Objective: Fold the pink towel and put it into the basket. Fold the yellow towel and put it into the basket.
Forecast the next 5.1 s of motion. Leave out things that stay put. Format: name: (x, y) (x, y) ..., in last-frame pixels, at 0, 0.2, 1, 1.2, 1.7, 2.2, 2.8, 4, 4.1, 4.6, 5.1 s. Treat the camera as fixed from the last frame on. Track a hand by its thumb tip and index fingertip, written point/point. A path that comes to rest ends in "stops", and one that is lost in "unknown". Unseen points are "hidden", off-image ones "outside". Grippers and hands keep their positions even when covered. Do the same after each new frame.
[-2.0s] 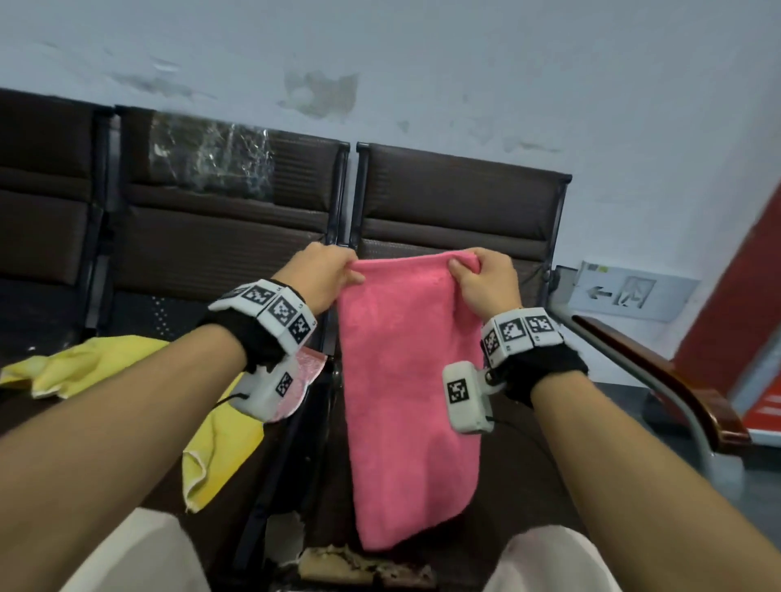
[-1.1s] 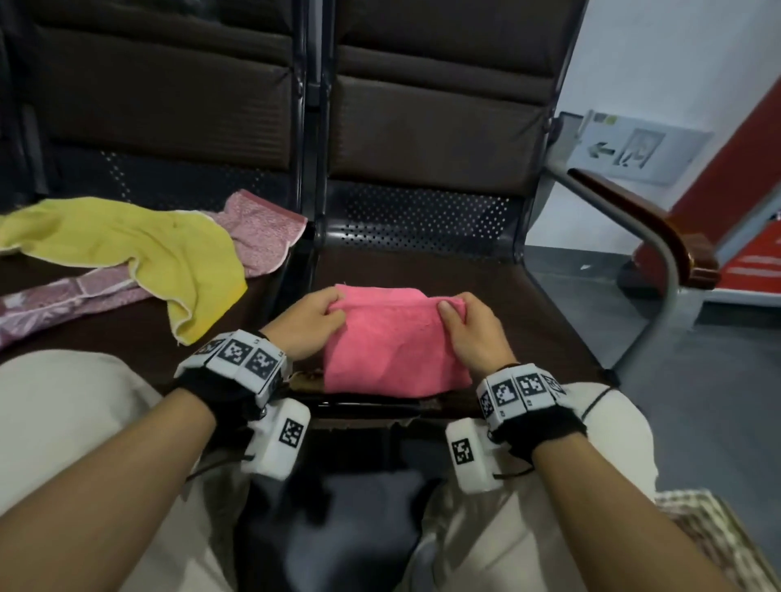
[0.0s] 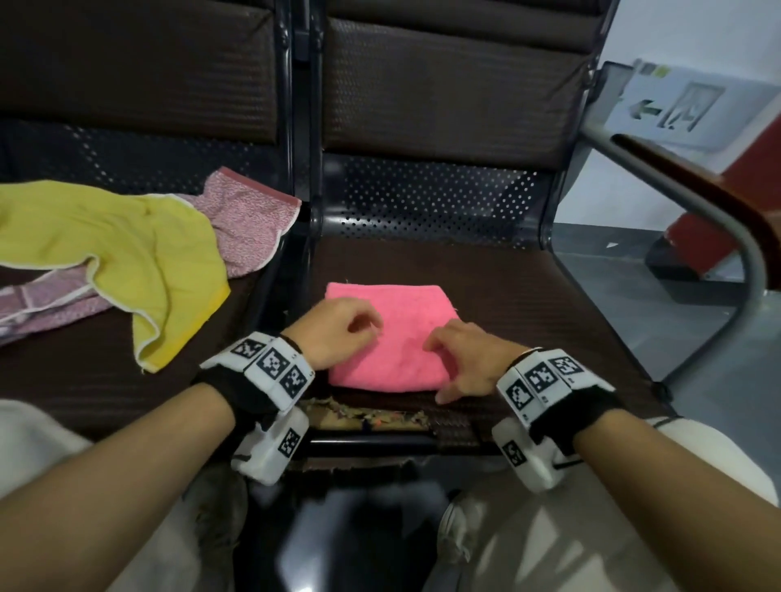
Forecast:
bright pink towel: (393, 334) (395, 328) (398, 322) (394, 325) (394, 305) (575, 258) outside outside outside hidden hidden
yellow towel: (122, 244) (122, 244) (122, 244) (122, 244) (122, 244) (122, 244) (122, 244) (122, 244) (122, 244) (122, 244) (98, 230)
left hand: (379, 334)/(383, 323) (383, 381)/(381, 344) (348, 295)/(353, 284) (347, 297)/(349, 292) (381, 297)/(393, 240) (519, 284)/(492, 251) outside/(745, 585) (638, 396)/(666, 411) (556, 334)/(578, 344) (138, 289)/(150, 282) (133, 327)/(143, 305)
right hand: (437, 395)/(426, 350) (436, 357)/(429, 337) (448, 302)/(445, 288) (439, 307)/(448, 303) (402, 272)/(416, 283) (599, 191)/(661, 155) outside (675, 383)/(652, 370) (609, 319)/(591, 311) (237, 255)/(243, 255) (161, 327)/(171, 322)

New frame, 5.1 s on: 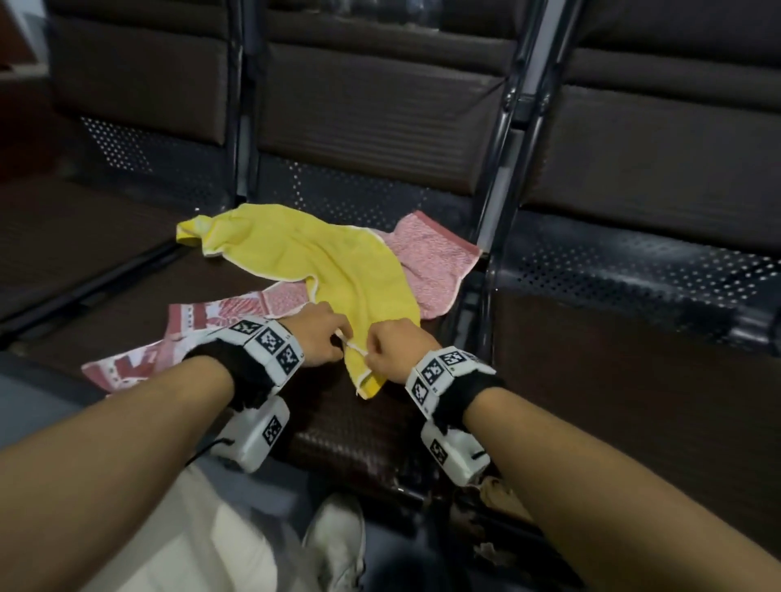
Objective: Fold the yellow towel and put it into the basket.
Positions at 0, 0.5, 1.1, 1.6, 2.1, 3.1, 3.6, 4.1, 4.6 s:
yellow towel: (317, 254) (353, 280) (547, 363) (590, 352) (672, 336) (614, 421) (616, 400) (628, 367) (634, 365)
left hand: (344, 351)/(350, 331) (416, 317)/(408, 322) (588, 284)/(603, 288) (528, 322)/(520, 327) (647, 238)/(652, 266) (603, 394)/(593, 401) (638, 363)/(623, 353) (629, 267)/(609, 284) (632, 259)/(628, 247)
right hand: (368, 357)/(373, 353) (558, 292)/(574, 302) (591, 358)/(577, 330) (753, 252)/(731, 261) outside (617, 392)/(618, 406) (643, 348)/(644, 360) (728, 312)/(732, 319) (707, 325)/(717, 294)

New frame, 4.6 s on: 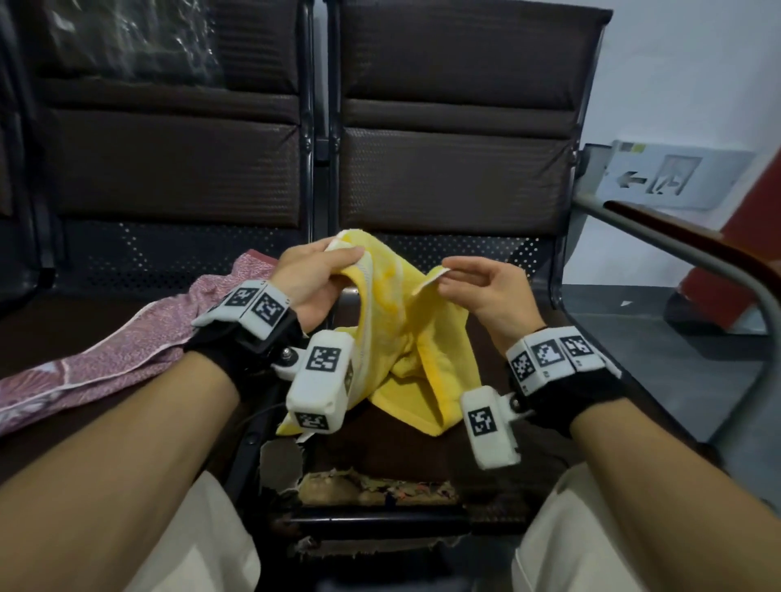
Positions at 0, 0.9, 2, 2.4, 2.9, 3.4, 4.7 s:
yellow towel: (397, 336) (395, 370) (384, 375) (377, 350) (339, 360) (351, 357) (368, 335)
left hand: (364, 251)/(369, 243) (389, 300)/(387, 303) (383, 290)/(392, 292) (329, 265)/(344, 281) (231, 252)/(227, 266) (246, 255)/(254, 265) (211, 181)/(222, 187)
right hand: (438, 291)/(441, 266) (402, 282)/(402, 289) (393, 277)/(402, 286) (403, 351)/(436, 351) (453, 349)/(472, 341) (460, 332)/(464, 332) (518, 193)/(514, 212)

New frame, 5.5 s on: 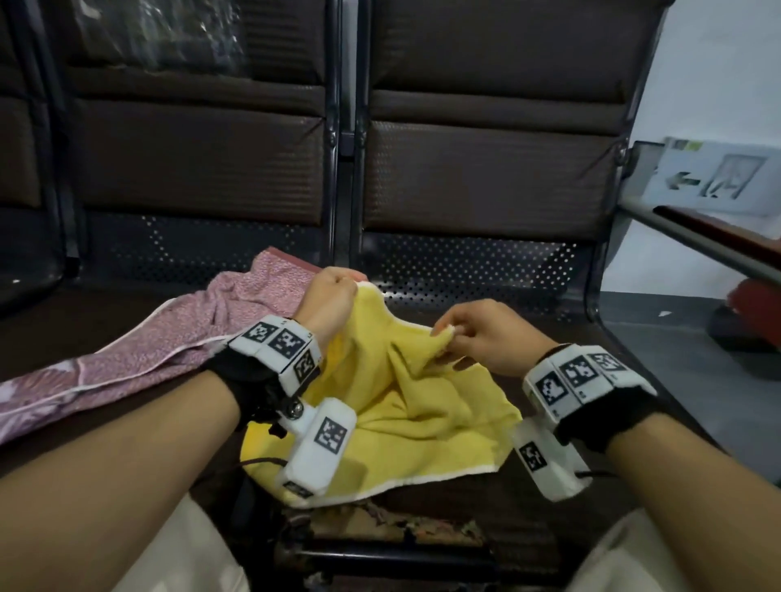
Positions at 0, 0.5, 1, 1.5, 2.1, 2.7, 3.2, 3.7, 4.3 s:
yellow towel: (390, 403) (388, 410) (393, 414) (381, 414) (381, 417) (383, 413) (425, 412) (422, 365) (437, 249)
left hand: (351, 284)/(371, 279) (386, 305)/(395, 297) (395, 323)/(411, 324) (360, 295)/(369, 311) (377, 311)/(376, 323) (365, 315)/(381, 301) (354, 287)/(394, 259) (308, 144)/(321, 155) (370, 127)/(385, 141)
right hand: (447, 341)/(433, 341) (395, 317)/(405, 325) (394, 323)/(412, 331) (412, 363)/(427, 362) (448, 354)/(435, 352) (450, 353)/(456, 364) (488, 260)/(481, 267) (491, 130)/(503, 162) (553, 170)/(549, 161)

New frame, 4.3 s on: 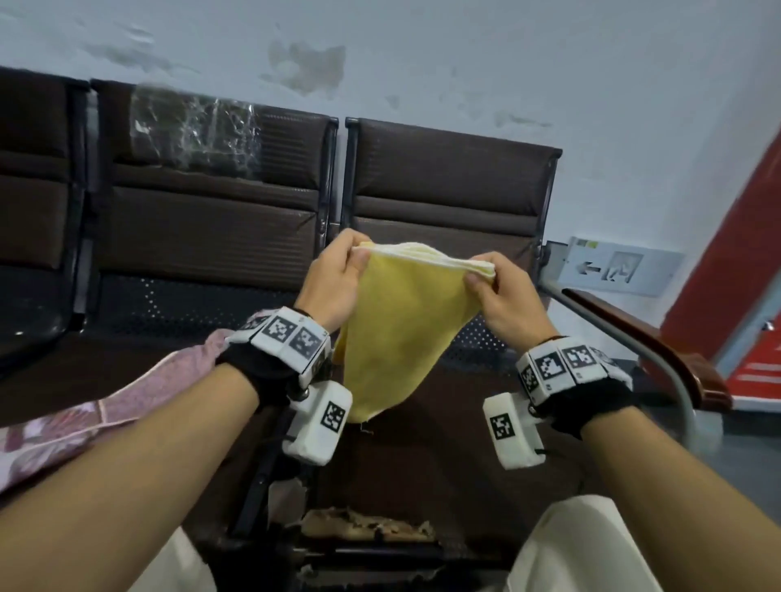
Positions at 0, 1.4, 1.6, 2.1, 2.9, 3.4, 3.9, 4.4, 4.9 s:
yellow towel: (400, 320) (405, 479) (397, 484) (406, 486) (401, 445) (401, 446) (449, 414) outside outside
left hand: (363, 251)/(371, 258) (363, 445)/(361, 408) (369, 442)/(362, 406) (378, 525)/(379, 484) (362, 429)/(360, 430) (362, 428)/(365, 428) (447, 419)/(442, 394) (633, 471)/(631, 473) outside
right hand: (466, 277)/(463, 273) (432, 466)/(438, 433) (425, 516)/(421, 476) (444, 494)/(432, 486) (425, 434)/(432, 431) (422, 428)/(435, 429) (465, 370)/(468, 346) (743, 449)/(758, 438) outside

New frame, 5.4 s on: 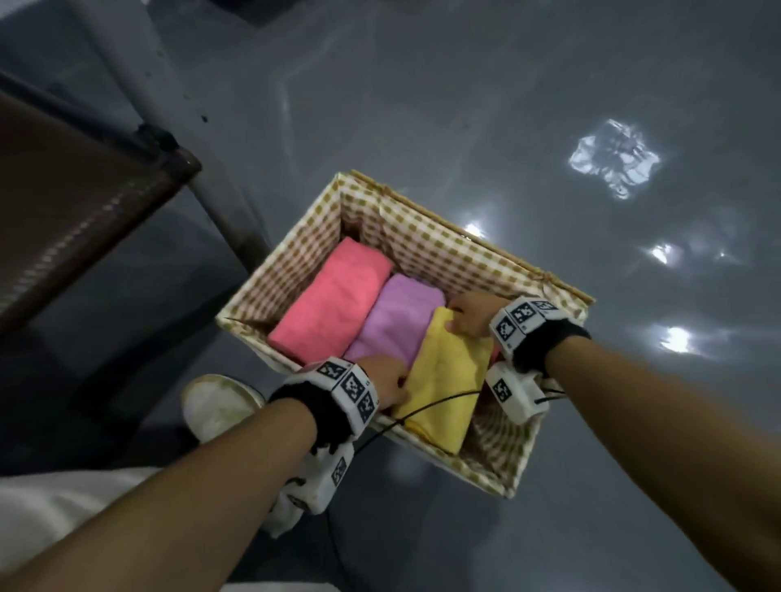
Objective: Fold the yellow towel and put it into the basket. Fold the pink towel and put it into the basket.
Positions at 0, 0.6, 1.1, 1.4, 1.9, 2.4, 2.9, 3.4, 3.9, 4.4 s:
yellow towel: (444, 378) (453, 418) hidden hidden hidden hidden hidden hidden hidden hidden
left hand: (409, 393)/(401, 387) (91, 247)/(117, 236) unknown
right hand: (443, 322)/(450, 312) (259, 244)/(262, 240) unknown

